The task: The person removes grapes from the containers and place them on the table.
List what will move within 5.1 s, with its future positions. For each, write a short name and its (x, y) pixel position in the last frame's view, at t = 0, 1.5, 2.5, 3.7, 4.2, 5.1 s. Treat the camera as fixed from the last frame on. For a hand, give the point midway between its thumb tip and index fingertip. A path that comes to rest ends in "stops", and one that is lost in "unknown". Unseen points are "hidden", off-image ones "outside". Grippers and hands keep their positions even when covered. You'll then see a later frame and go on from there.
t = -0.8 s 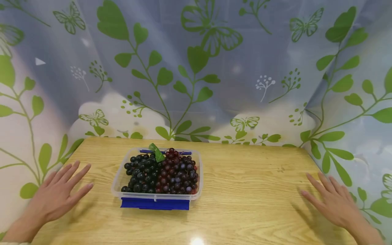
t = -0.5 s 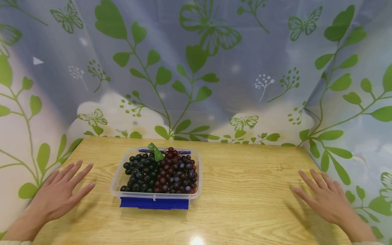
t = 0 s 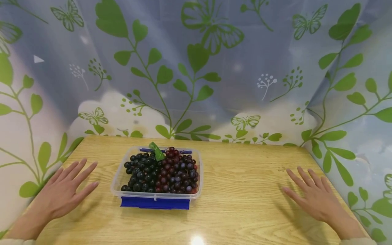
left hand: (102, 171) (118, 169) (125, 168) (131, 170) stops
right hand: (281, 175) (248, 170) unknown

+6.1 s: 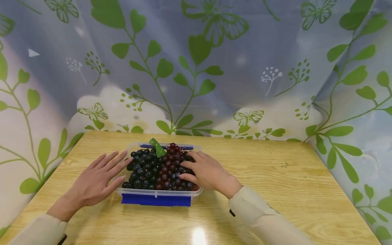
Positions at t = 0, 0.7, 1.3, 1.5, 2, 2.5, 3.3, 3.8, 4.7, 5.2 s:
dark purple grape bunch: (184, 171) (184, 171) (185, 171) (185, 171) (183, 171) (184, 170) (188, 156) (206, 146) (220, 159) (217, 170)
right hand: (182, 168) (181, 172) (182, 172) (183, 172) (184, 171) (185, 166) (194, 143) (211, 134) (222, 149) (218, 160)

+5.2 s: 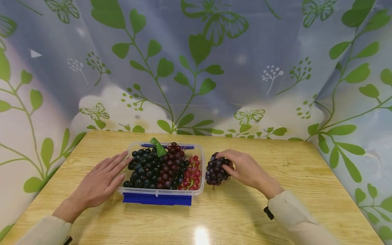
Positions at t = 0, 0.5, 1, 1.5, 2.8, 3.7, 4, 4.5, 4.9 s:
dark purple grape bunch: (218, 169) (219, 175) (217, 176) (216, 180) (215, 184) stops
right hand: (219, 160) (219, 170) (218, 175) (217, 180) (215, 180) (214, 167) (209, 162) (198, 159) (186, 158)

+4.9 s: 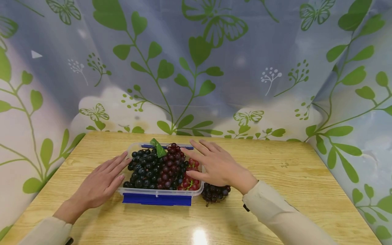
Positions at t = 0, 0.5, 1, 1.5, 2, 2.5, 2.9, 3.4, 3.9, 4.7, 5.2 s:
dark red grape bunch: (171, 166) (171, 166) (171, 166) (171, 166) (169, 168) (168, 168) (169, 168) (169, 167) (173, 167) (182, 158) (209, 154)
right hand: (186, 159) (175, 159) (171, 163) (170, 165) (172, 165) (172, 166) (171, 166) (172, 166) (176, 163) (189, 150) (215, 148)

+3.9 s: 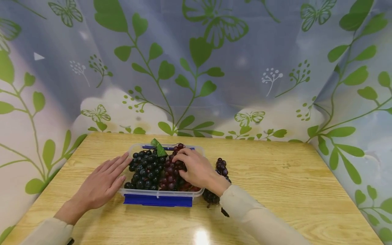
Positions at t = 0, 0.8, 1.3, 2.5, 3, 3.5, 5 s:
dark red grape bunch: (173, 167) (183, 159) (209, 155) (238, 178) (235, 179) (237, 180) (237, 182)
right hand: (177, 164) (190, 151) (216, 149) (242, 172) (237, 172) (240, 176) (245, 169)

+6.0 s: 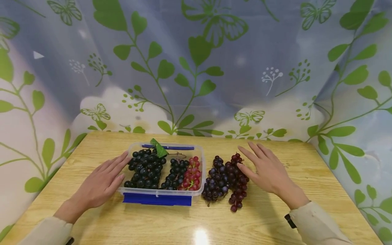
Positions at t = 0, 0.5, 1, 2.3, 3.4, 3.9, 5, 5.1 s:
right hand: (237, 155) (222, 154) (201, 153) (172, 176) (170, 181) (169, 178) (171, 178) (173, 175)

